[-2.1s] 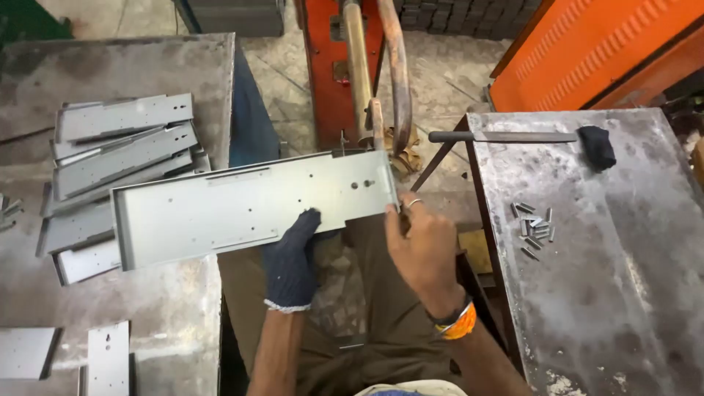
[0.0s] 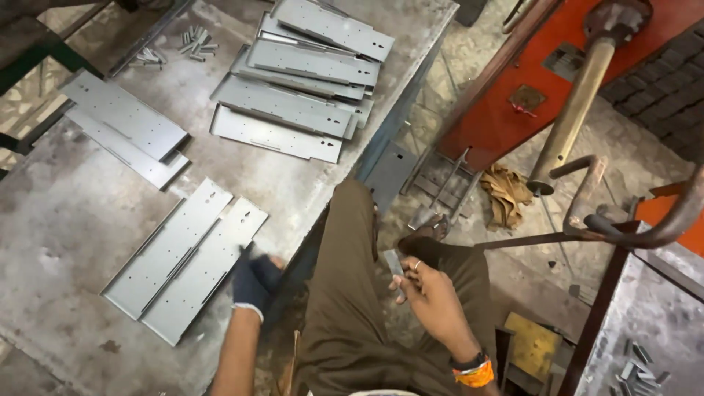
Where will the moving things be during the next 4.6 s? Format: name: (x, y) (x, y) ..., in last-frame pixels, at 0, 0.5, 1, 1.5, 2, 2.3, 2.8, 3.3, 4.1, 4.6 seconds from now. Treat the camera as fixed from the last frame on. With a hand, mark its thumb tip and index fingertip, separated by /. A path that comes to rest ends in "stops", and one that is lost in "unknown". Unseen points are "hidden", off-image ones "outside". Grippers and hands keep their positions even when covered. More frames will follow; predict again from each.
grey perforated metal tray panel: (280, 108) (280, 99) (334, 128) (479, 239) (560, 286) (549, 282) (555, 295) (534, 293) (508, 269) (527, 225)
small flat metal strip: (394, 265) (375, 212) (432, 233) (551, 341) (627, 353) (607, 337) (571, 319) (549, 327) (599, 322) (589, 278)
small metal pin: hidden hidden hidden hidden hidden hidden (537, 300) (540, 302) (610, 294) (600, 255)
left hand: (241, 247)/(261, 254) (293, 121)/(297, 130) (327, 173)/(326, 165) (416, 239)/(421, 231) (454, 280)/(475, 267) (468, 280)/(481, 275) (482, 287)/(485, 279) (477, 293)/(489, 285) (446, 281)/(470, 270) (470, 248)/(497, 238)
right hand: (399, 277)/(395, 267) (375, 217)/(371, 221) (432, 231)/(427, 233) (550, 337)/(546, 341) (622, 349)/(632, 353) (608, 334)/(601, 333) (555, 318)/(568, 312) (544, 323)/(552, 314) (597, 314)/(611, 304) (591, 267)/(591, 273)

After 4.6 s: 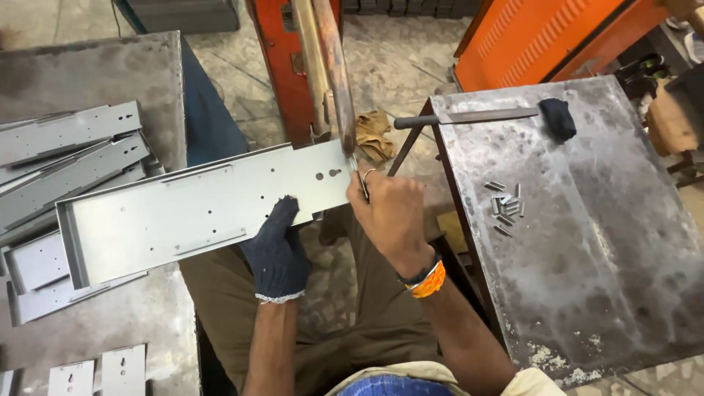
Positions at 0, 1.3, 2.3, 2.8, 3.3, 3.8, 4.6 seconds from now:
grey perforated metal tray panel: (209, 211) (221, 170) (127, 366) outside stops
grey perforated metal tray panel: (40, 262) (40, 262) (40, 262) (40, 262) (66, 239) (46, 266) (461, 211)
small flat metal strip: (362, 183) (366, 170) (250, 279) (209, 292) (232, 262) (311, 210) hidden
left hand: (288, 227)/(295, 204) (286, 204)/(293, 175) (194, 299)/(185, 293) (184, 316)/(189, 318) (135, 234)/(148, 239) (187, 274)/(176, 262) (377, 259)/(390, 240)
right hand: (353, 175)/(363, 177) (357, 174)/(369, 178) (263, 289)/(275, 285) (224, 301)/(234, 298) (244, 270)/(253, 270) (318, 223)/(317, 225) (518, 181)/(527, 184)

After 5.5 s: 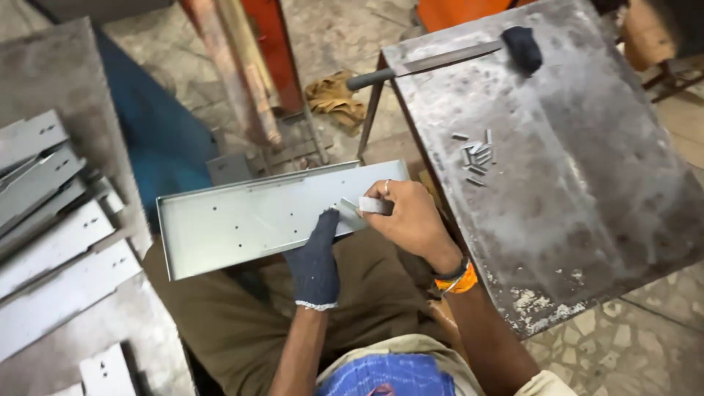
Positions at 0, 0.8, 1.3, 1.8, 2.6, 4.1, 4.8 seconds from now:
grey perforated metal tray panel: (280, 218) (246, 248) (245, 253) (235, 251) (223, 261) (91, 262) (103, 246)
small flat metal strip: (373, 206) (312, 222) (312, 233) (298, 221) (297, 238) (278, 183) (283, 178)
small metal pin: (349, 205) (310, 237) (309, 247) (308, 242) (268, 230) (261, 164) (269, 159)
left hand: (320, 240)/(329, 215) (299, 257)/(308, 240) (304, 251)/(309, 237) (293, 250)/(293, 236) (288, 261)/(289, 237) (217, 250)/(212, 226) (218, 238)/(219, 218)
right hand: (369, 208)/(371, 200) (323, 223)/(322, 216) (324, 234)/(331, 225) (303, 230)/(315, 223) (295, 241)/(287, 232) (262, 178)/(280, 183) (271, 176)/(283, 168)

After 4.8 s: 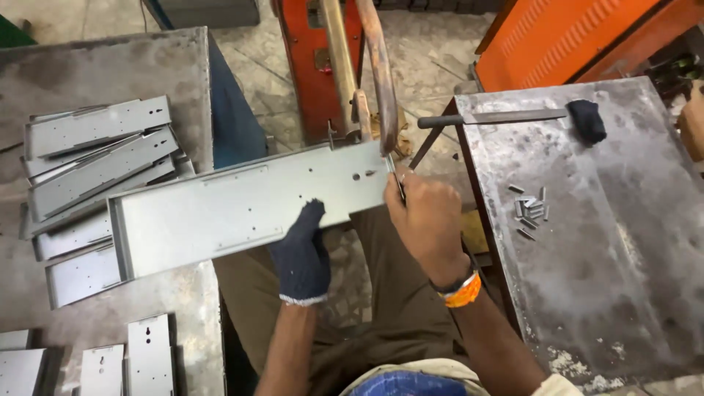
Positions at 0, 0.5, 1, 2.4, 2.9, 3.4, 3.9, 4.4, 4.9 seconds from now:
grey perforated metal tray panel: (251, 208) (241, 190) (248, 199) (162, 357) stops
grey perforated metal tray panel: (88, 275) (88, 275) (88, 275) (88, 275) (107, 275) (197, 253) (403, 228) (411, 233) (424, 257)
small flat metal strip: (397, 184) (389, 179) (397, 184) (236, 277) (259, 247) (410, 235) (531, 183) (459, 207) (412, 261)
left hand: (310, 225)/(318, 207) (300, 217)/(305, 192) (309, 225)/(316, 205) (172, 266)/(187, 269) (167, 276)/(168, 279) (203, 265)/(205, 247) (348, 241)/(349, 232) (370, 244)/(374, 229) (370, 250)/(371, 243)
right hand: (389, 179)/(397, 174) (382, 182)/(392, 185) (395, 196)/(400, 183) (246, 284)/(261, 282) (269, 257)/(284, 264) (414, 244)/(411, 242) (526, 187)/(542, 179) (447, 211)/(454, 200) (411, 264)/(413, 252)

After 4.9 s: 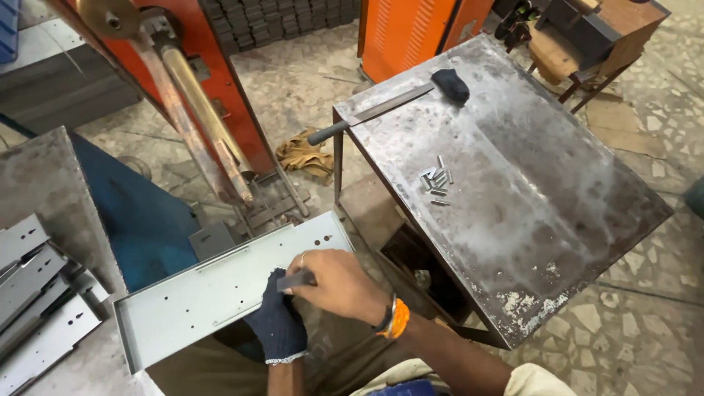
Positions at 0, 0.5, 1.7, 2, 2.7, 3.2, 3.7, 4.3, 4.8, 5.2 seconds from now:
grey perforated metal tray panel: (233, 290) (226, 302) (195, 318) (156, 328) (91, 325) (111, 309) (90, 289) (77, 318) outside outside
small flat metal strip: (294, 282) (285, 269) (300, 240) (303, 232) (262, 232) (263, 225) (261, 222) (254, 235) (185, 365) (125, 369)
small metal pin: hidden (275, 267) (311, 217) (286, 216) hidden hidden hidden hidden hidden hidden
left hand: (276, 282)/(277, 275) (279, 280)/(270, 273) (268, 316)/(264, 287) (249, 322)/(238, 293) (218, 302)/(211, 280) (220, 292)/(218, 275) (201, 283)/(197, 253) (197, 295)/(195, 269) outside outside
right hand: (292, 286)/(293, 273) (295, 275)/(287, 266) (326, 230)/(335, 204) (298, 235)/(294, 214) (252, 234)/(260, 233) (254, 230)/(262, 224) (256, 227)/(251, 207) (242, 238)/(245, 226) (197, 372)/(214, 359) (140, 371)/(143, 367)

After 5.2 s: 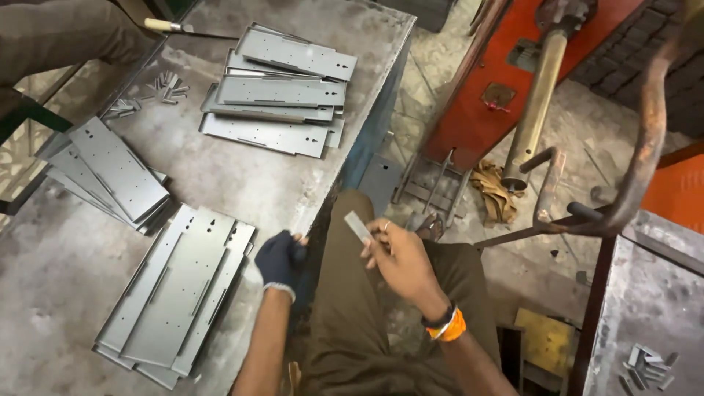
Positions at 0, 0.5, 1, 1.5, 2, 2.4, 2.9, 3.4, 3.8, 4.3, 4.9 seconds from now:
grey perforated metal tray panel: (264, 135) (267, 127) (294, 177) (516, 279) (677, 369) (648, 354) (674, 367) (683, 368) (687, 378) (686, 380) (663, 339)
small flat metal strip: (359, 229) (368, 222) (405, 248) (565, 336) (641, 369) (619, 362) (616, 355) (610, 341) (573, 339) (644, 353) (627, 337)
small metal pin: hidden hidden hidden hidden hidden hidden hidden (577, 330) (563, 320) (646, 333) (636, 295)
left hand: (285, 234)/(289, 234) (286, 148)/(286, 159) (286, 204)/(286, 202) (423, 260)/(429, 254) (474, 314)/(507, 302) (478, 308)/(496, 298) (479, 311)/(512, 304) (498, 315)/(514, 307) (480, 320)/(511, 313) (459, 327)/(496, 311) (460, 298)/(479, 286)
right hand: (366, 242)/(365, 239) (375, 232)/(373, 227) (411, 253)/(407, 247) (559, 347)/(561, 336) (629, 365)/(642, 370) (616, 369)/(627, 370) (680, 382)/(667, 375) (594, 343)/(606, 335) (574, 345)/(579, 333) (641, 358)/(670, 358) (626, 319)/(639, 312)

